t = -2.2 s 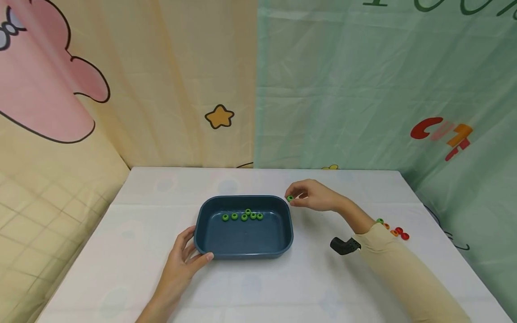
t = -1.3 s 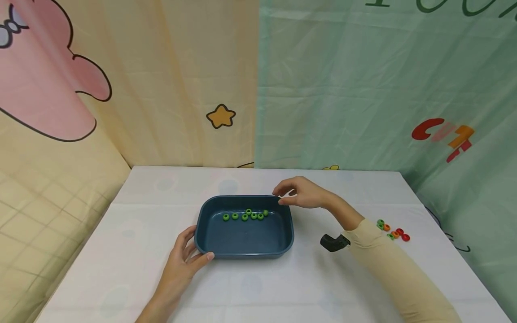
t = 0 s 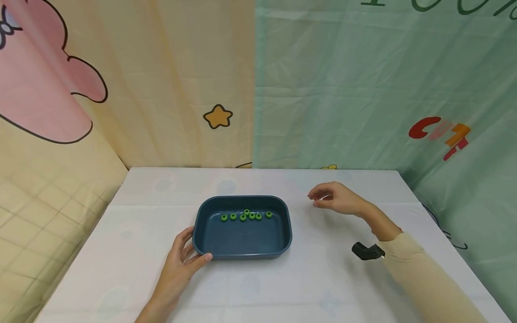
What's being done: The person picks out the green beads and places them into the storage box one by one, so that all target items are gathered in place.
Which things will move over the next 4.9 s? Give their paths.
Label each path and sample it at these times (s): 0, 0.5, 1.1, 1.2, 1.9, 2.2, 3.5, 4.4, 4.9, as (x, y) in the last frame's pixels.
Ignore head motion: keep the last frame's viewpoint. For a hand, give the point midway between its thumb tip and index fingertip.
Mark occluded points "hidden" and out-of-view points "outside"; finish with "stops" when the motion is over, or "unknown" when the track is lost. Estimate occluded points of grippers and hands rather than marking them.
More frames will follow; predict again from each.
green bead: (388, 235) (388, 235) (388, 235) (388, 235) (388, 235) (388, 235) (390, 232) (371, 212) (354, 206)
right hand: (310, 202) (326, 203) (348, 211) (351, 212) (375, 220) (384, 223) (386, 235) (368, 215) (350, 209)

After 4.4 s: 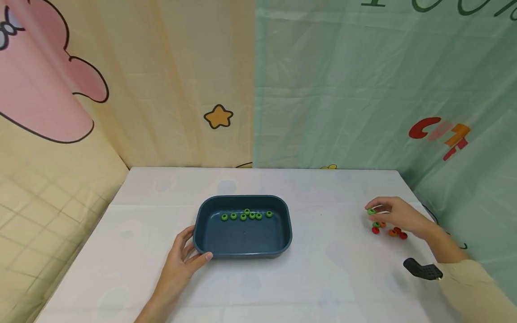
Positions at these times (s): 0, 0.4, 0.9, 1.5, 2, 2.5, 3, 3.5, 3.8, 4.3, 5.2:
green bead: (371, 212) (354, 206) (338, 202) (313, 195) (288, 193) (267, 192) (248, 192) (233, 193) (222, 195) (215, 230) (215, 230)
right hand: (367, 215) (350, 209) (333, 205) (309, 199) (284, 196) (263, 196) (244, 196) (228, 198) (217, 200) (218, 200) (253, 196)

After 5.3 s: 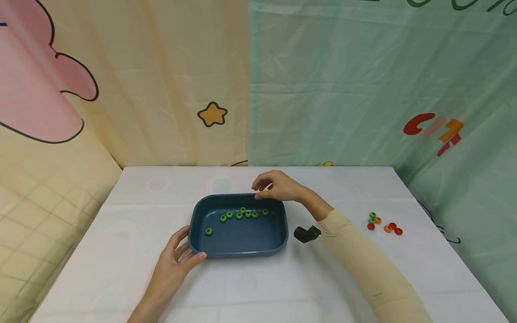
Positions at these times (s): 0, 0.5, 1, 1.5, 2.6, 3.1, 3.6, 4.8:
green bead: (371, 220) (371, 220) (371, 220) (371, 220) (371, 220) (371, 220) (371, 220) (356, 206)
right hand: (252, 195) (261, 194) (276, 194) (302, 192) (358, 201) (372, 215) (370, 222) (354, 209)

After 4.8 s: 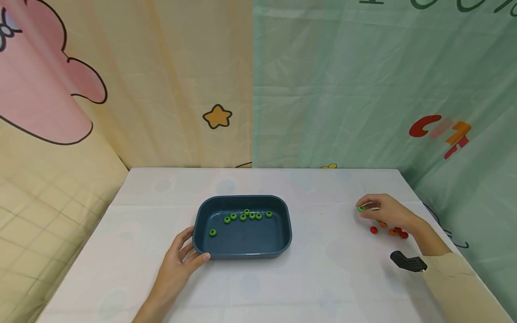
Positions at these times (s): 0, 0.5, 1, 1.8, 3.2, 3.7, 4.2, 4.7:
green bead: (360, 208) (342, 206) (322, 201) (287, 196) (226, 199) (220, 220) stops
right hand: (358, 212) (341, 209) (321, 204) (285, 200) (222, 203) (214, 199) (230, 199) (243, 200)

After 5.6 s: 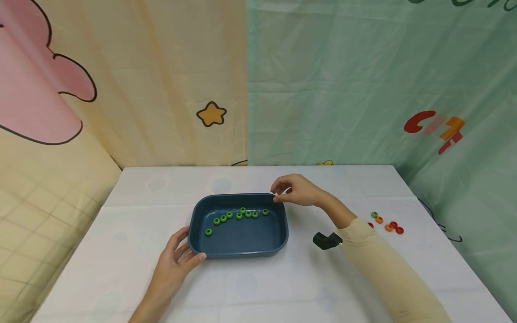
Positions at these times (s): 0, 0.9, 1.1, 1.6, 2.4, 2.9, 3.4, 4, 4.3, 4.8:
green bead: (374, 214) (374, 214) (374, 214) (374, 214) (374, 214) (375, 213) (367, 201) (338, 190) (323, 185) (298, 184)
right hand: (271, 197) (308, 198) (319, 198) (350, 199) (374, 217) (376, 215) (366, 203) (335, 191) (320, 188) (297, 188)

